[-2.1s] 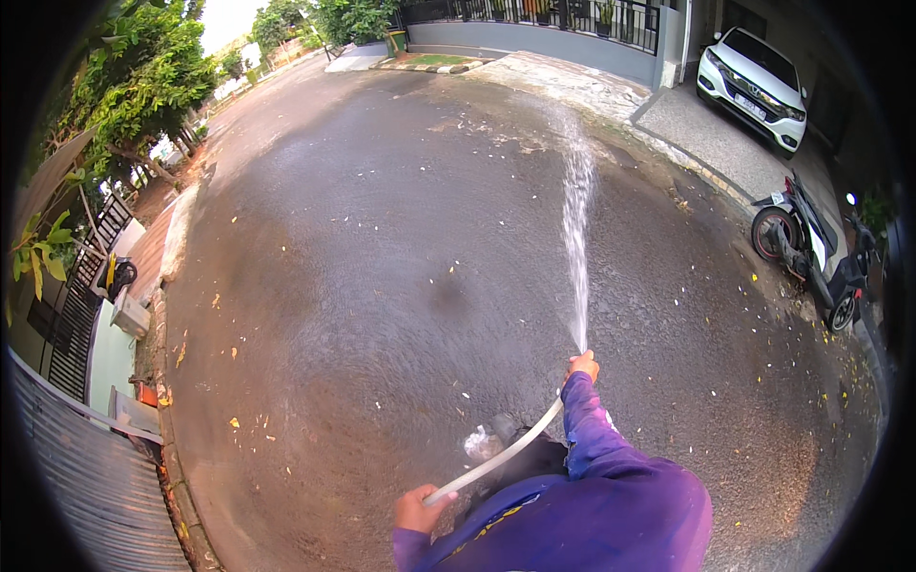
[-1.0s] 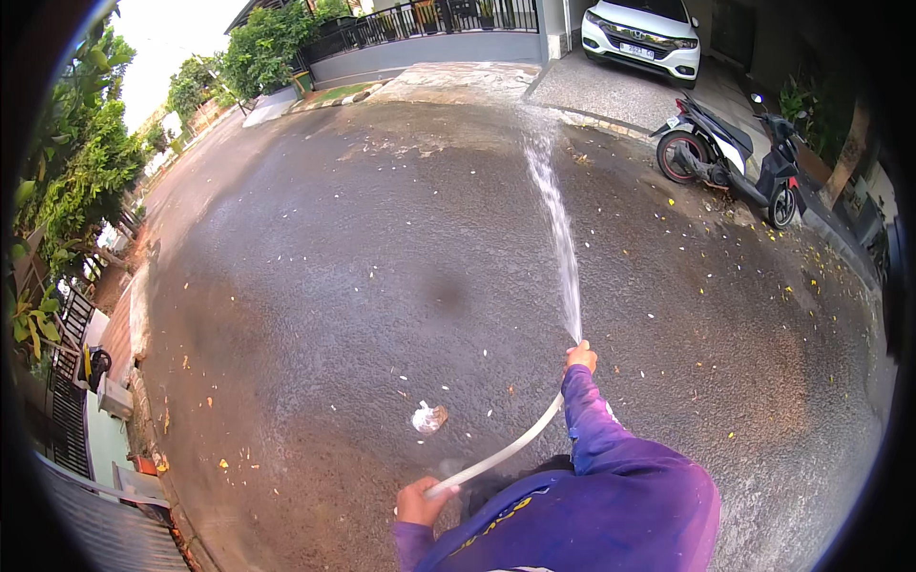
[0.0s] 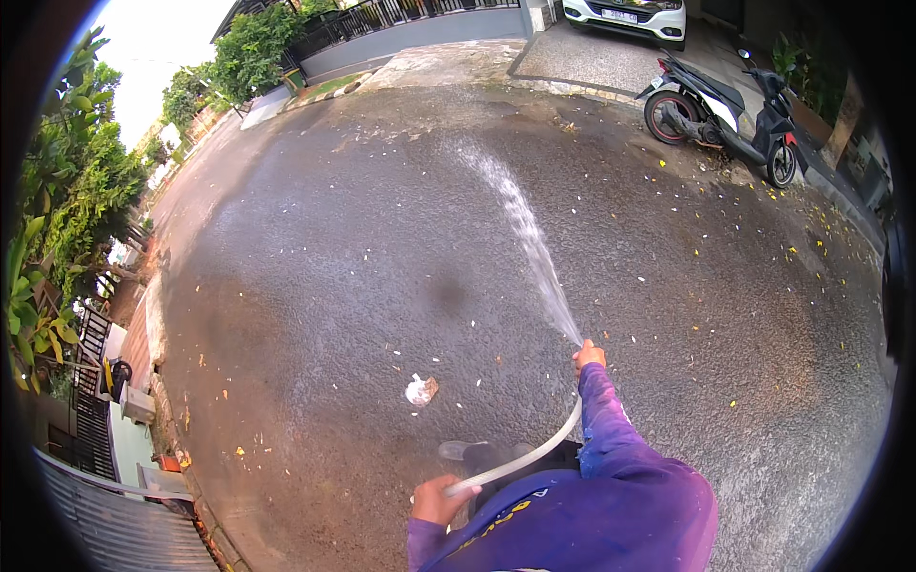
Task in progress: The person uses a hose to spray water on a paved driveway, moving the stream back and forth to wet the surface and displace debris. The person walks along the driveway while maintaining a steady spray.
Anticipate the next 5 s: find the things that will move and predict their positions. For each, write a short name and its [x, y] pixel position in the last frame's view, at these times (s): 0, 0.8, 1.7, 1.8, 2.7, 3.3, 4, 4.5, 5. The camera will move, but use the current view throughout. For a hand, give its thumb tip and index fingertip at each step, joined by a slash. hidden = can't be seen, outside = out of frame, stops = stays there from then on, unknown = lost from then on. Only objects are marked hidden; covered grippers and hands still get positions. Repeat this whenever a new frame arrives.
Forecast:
pale garden hose: [527, 459] [532, 457] [382, 441] [388, 434] [337, 424] [329, 423] [347, 454] [341, 456] [326, 479]
left hand: [477, 489]/[462, 488] [479, 496]/[466, 497] [337, 490]/[336, 495] [337, 484]/[337, 489] [288, 461]/[289, 471] [280, 454]/[281, 465] [285, 478]/[286, 490] [288, 485]/[288, 495] [286, 512]/[286, 522]
right hand: [585, 340]/[576, 357] [536, 326]/[540, 343] [368, 333]/[373, 347] [369, 324]/[380, 334] [326, 360]/[334, 367] [322, 374]/[326, 371] [347, 422]/[352, 422] [336, 416]/[343, 421] [319, 436]/[324, 446]

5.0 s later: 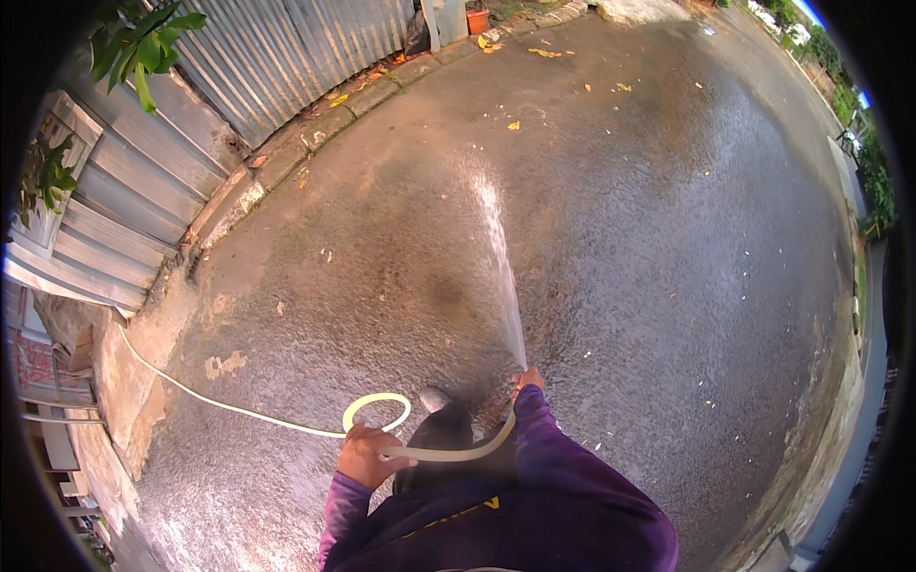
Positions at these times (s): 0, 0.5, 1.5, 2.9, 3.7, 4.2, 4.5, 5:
pale garden hose: [467, 455] [417, 424] [378, 338] [313, 269] [300, 265] [292, 255] [294, 250] [312, 229]
left hand: [413, 463]/[396, 452] [351, 426]/[337, 414] [299, 320]/[296, 313] [252, 253]/[248, 247] [241, 248]/[237, 244] [235, 242]/[232, 238] [237, 232]/[235, 229] [251, 196]/[249, 195]
right hand: [532, 367]/[516, 378] [507, 353]/[490, 361] [466, 286]/[469, 287] [416, 217]/[401, 225] [401, 211]/[386, 219] [399, 208]/[382, 214] [404, 207]/[388, 212] [412, 200]/[415, 206]

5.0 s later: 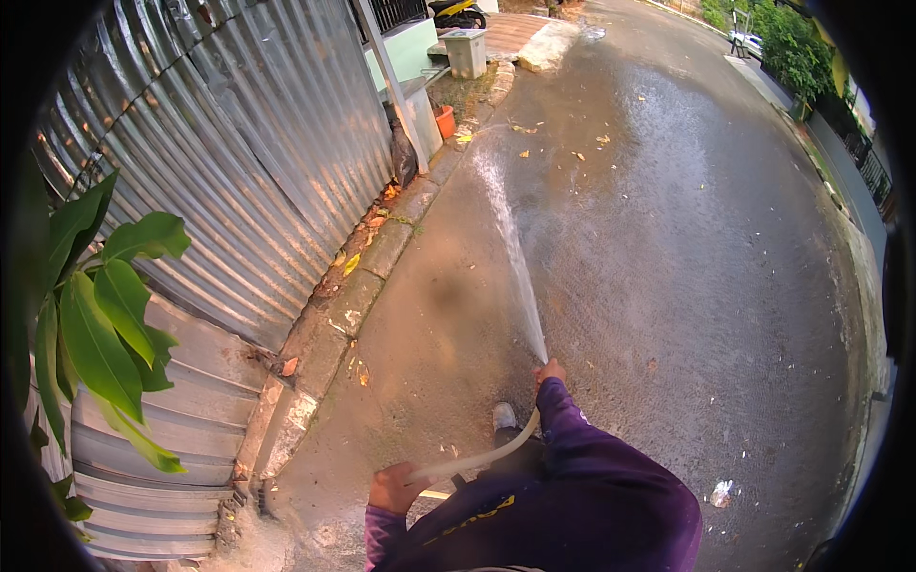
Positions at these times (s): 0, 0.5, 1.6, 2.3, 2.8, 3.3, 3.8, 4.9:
pale garden hose: [485, 458] [469, 417] [463, 398] [456, 395] [439, 398] [437, 400] [426, 393] [438, 399]
left hand: [433, 478]/[419, 475] [412, 425]/[398, 421] [396, 387]/[387, 386] [386, 382]/[381, 381] [367, 385]/[363, 387] [361, 388]/[359, 388] [356, 388]/[352, 387] [363, 383]/[358, 380]
right hand: [536, 365]/[539, 369] [526, 336]/[528, 339] [544, 333]/[545, 335] [548, 319]/[549, 325] [535, 318]/[527, 331] [528, 324]/[521, 328] [525, 314]/[515, 326] [541, 344]/[541, 351]

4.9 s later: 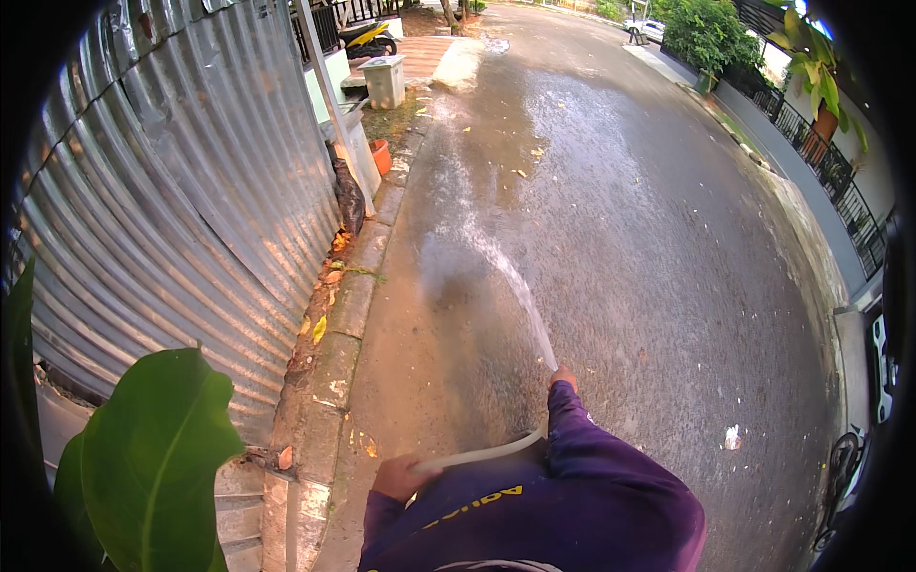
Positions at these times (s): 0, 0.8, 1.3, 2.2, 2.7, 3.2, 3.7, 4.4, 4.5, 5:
pale garden hose: [494, 452] [502, 465] [512, 475] [516, 478] [515, 481] [512, 491] [508, 497] [499, 456] [504, 451] [542, 437]
left hand: [441, 470]/[424, 467] [456, 473]/[444, 465] [475, 476]/[460, 467] [480, 474]/[465, 466] [483, 476]/[466, 469] [486, 476]/[471, 469] [488, 470]/[478, 462] [462, 458]/[448, 457] [471, 452]/[456, 452] [526, 435]/[505, 437]
right hand: [557, 367]/[555, 373] [575, 386]/[574, 390] [586, 405]/[591, 402] [605, 414]/[600, 419] [604, 420]/[600, 430] [599, 447]/[597, 449] [578, 459]/[582, 459] [548, 369]/[544, 380] [547, 363]/[544, 376] [571, 362]/[570, 371]

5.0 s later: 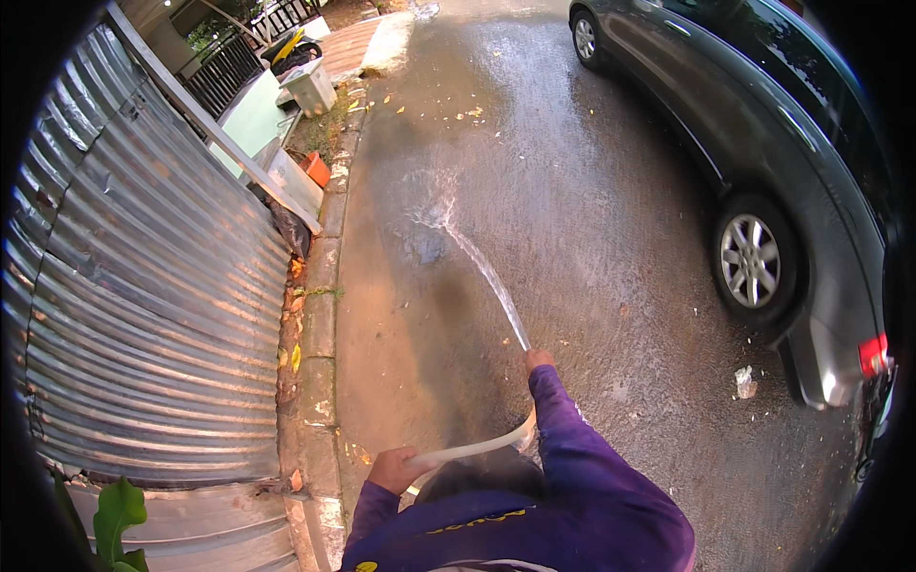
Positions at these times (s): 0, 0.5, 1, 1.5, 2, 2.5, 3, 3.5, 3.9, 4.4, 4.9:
pale garden hose: [484, 446] [542, 438] [604, 435] [653, 396] [674, 370] [715, 354] [733, 359] [729, 366] stops
left hand: [434, 463]/[420, 463] [501, 449]/[483, 442] [561, 437]/[542, 428] [618, 389]/[598, 383] [646, 357]/[625, 358] [709, 353]/[687, 359] [730, 360]/[709, 364] [732, 367]/[712, 370] [729, 371]/[709, 372] stops
right hand: [526, 349]/[530, 356] [593, 350]/[595, 359] [654, 342]/[657, 353] [685, 312]/[686, 320] [703, 289]/[705, 303] [722, 267]/[721, 279] [736, 272]/[733, 281] [730, 277]/[727, 286] [738, 293]/[734, 302] [734, 282]/[731, 289] [731, 272]/[726, 278]

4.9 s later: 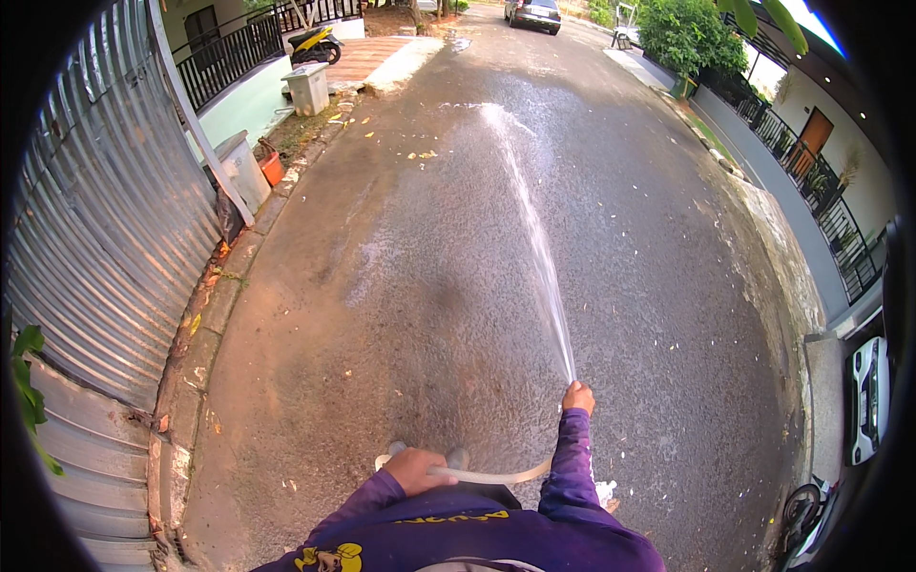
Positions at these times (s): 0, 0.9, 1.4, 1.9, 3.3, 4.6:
right hand: [576, 381]/[574, 386] [578, 408]/[576, 414] [582, 396]/[580, 400] [578, 383]/[576, 386] [583, 388]/[581, 390] [574, 376]/[574, 378]

